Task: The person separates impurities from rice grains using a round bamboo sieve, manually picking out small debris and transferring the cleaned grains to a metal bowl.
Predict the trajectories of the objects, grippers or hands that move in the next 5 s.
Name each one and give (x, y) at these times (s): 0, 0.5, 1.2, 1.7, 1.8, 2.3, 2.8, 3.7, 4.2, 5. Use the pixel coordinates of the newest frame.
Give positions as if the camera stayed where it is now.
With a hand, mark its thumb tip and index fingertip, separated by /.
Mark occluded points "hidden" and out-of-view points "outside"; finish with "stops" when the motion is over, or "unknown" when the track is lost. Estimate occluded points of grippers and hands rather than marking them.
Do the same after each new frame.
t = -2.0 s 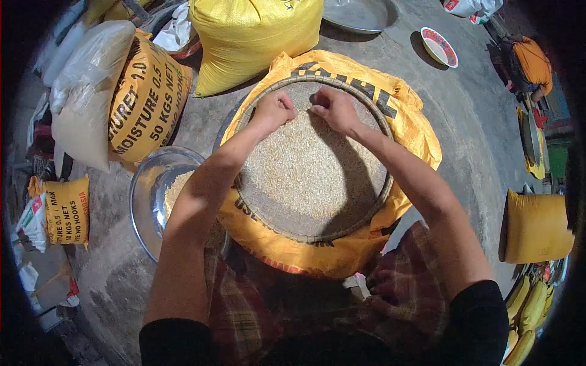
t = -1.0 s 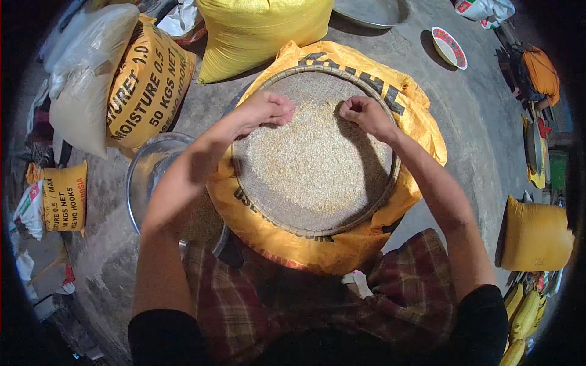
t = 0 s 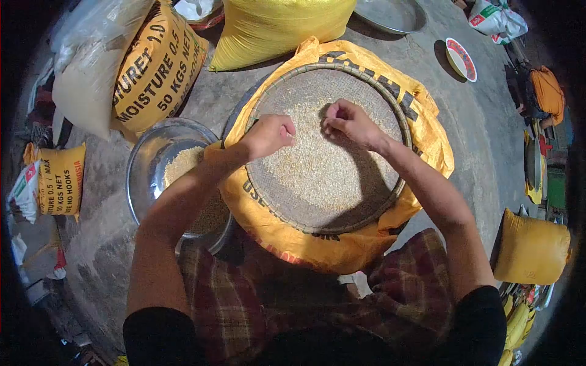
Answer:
left hand: (292, 139)/(289, 133) (289, 150)/(288, 147) (305, 121)/(297, 123) (326, 104)/(319, 101) (325, 102)/(320, 100) (315, 116)/(318, 110) (304, 134)/(299, 131) (292, 127)/(315, 133) (248, 130)/(248, 138) (191, 191)/(192, 191)
right hand: (326, 120)/(325, 120) (329, 131)/(330, 129) (345, 103)/(355, 100) (369, 107)/(373, 106) (368, 109)/(370, 105) (353, 109)/(355, 101) (343, 111)/(344, 114) (277, 192)/(274, 190) (305, 150)/(304, 151) (295, 181)/(295, 182)

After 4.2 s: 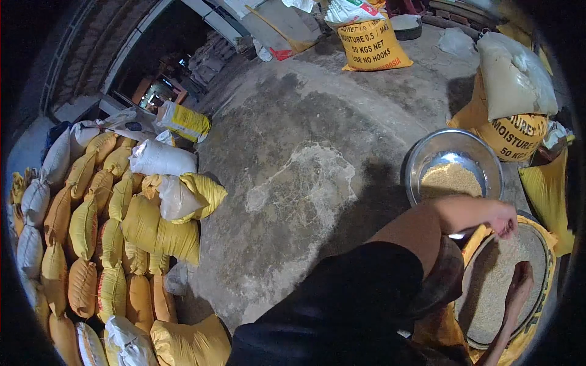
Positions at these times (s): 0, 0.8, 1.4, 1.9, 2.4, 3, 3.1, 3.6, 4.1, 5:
left hand: (514, 228)/(511, 230) (467, 198)/(464, 197) (466, 200)/(465, 193) (513, 212)/(512, 214) (511, 297)/(506, 300) (502, 265)/(502, 263) (501, 260)/(502, 259) (499, 252)/(500, 254) (502, 257)/(501, 257) (526, 262)/(526, 257)
right hand: (520, 268)/(520, 268) (511, 270)/(511, 270) (506, 276)/(506, 277) (498, 299)/(499, 296) (497, 297)/(495, 291) (495, 283)/(500, 277) (496, 284)/(500, 278) (505, 289)/(508, 288) (525, 310)/(526, 310) (531, 287)/(533, 285)

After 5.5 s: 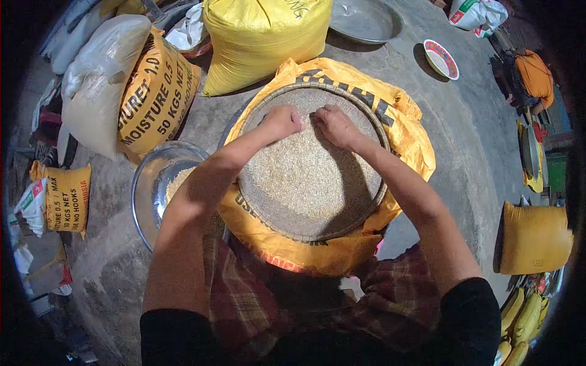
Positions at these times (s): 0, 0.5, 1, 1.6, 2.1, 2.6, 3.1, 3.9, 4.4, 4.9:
left hand: (304, 127)/(292, 127) (323, 127)/(318, 123) (320, 123)/(314, 121) (311, 121)/(301, 122) (292, 120)/(290, 121) (286, 140)/(278, 140) (269, 163)/(266, 161) (268, 177)/(260, 178) (279, 164)/(270, 163) (294, 142)/(288, 138)
right hand: (319, 122)/(318, 116) (336, 123)/(337, 119) (350, 127)/(351, 127) (350, 123)/(352, 124) (331, 126)/(335, 125) (318, 130)/(327, 133) (294, 140)/(295, 138) (285, 170)/(287, 168) (294, 174)/(293, 173) (325, 126)/(329, 131)

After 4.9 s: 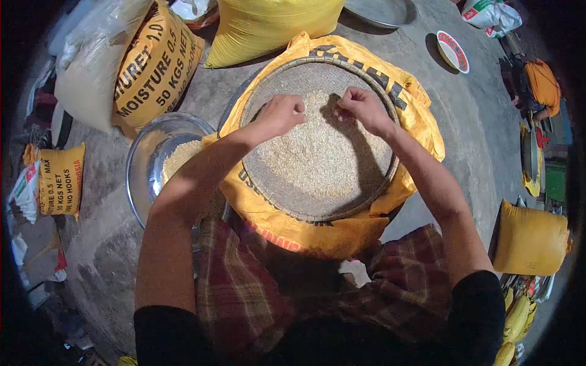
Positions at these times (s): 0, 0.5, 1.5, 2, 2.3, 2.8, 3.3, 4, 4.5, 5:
left hand: (305, 116)/(298, 112) (307, 108)/(297, 107) (327, 200)/(327, 194) (328, 197)/(329, 194) (332, 197)/(334, 195) (317, 196)/(317, 193) (317, 197)/(317, 195) (326, 196)/(330, 190) (335, 188)/(338, 185) (256, 163)/(264, 173)
right hand: (339, 103)/(343, 108) (350, 101)/(353, 105) (341, 198)/(341, 192) (360, 189)/(363, 184) (354, 191)/(353, 185) (354, 193)/(357, 188) (358, 180)/(361, 179) (356, 188)/(356, 185) (348, 185)/(346, 179) (372, 128)/(373, 125)

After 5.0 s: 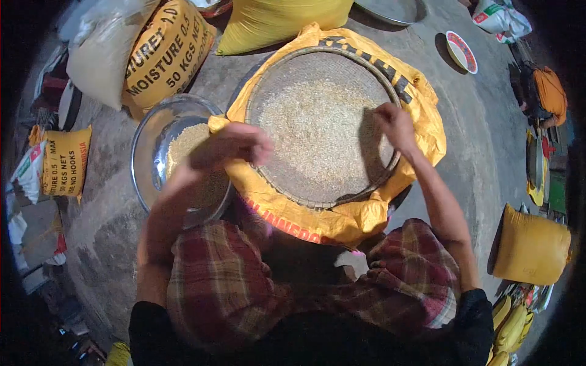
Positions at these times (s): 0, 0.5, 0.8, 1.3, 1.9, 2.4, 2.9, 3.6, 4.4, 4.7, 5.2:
left hand: (261, 138)/(268, 151) (200, 142)/(197, 141) (274, 131)/(268, 129) (284, 133)/(285, 129) (276, 121)/(273, 118) (266, 93)/(267, 92) (258, 86)/(259, 85) (260, 102)/(260, 101) (273, 97)/(269, 97) (278, 95)/(277, 95) (281, 102)/(281, 103)
right hand: (378, 116)/(379, 113) (358, 97)/(361, 94) (356, 98)/(359, 97) (324, 97)/(321, 95) (312, 91)/(313, 88) (284, 76)/(291, 67) (284, 77)/(288, 71) (273, 94)/(273, 90) (291, 73)/(297, 70) (298, 72)/(302, 68) (301, 97)/(303, 94)

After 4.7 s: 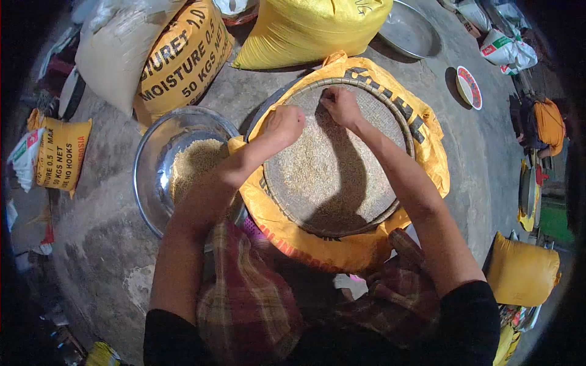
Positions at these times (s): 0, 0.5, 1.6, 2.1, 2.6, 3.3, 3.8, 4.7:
left hand: (301, 124)/(298, 123) (303, 132)/(302, 132) (302, 162)/(292, 160) (292, 174)/(290, 172) (295, 181)/(292, 180) (295, 184)/(291, 178) (302, 180)/(292, 178) (313, 159)/(310, 158)
right hand: (322, 102)/(325, 98) (324, 129)/(326, 125) (324, 138)/(325, 140) (311, 167)/(306, 161) (325, 154)/(325, 153) (319, 169)/(320, 162) (328, 156)/(334, 155) (370, 141)/(370, 142)

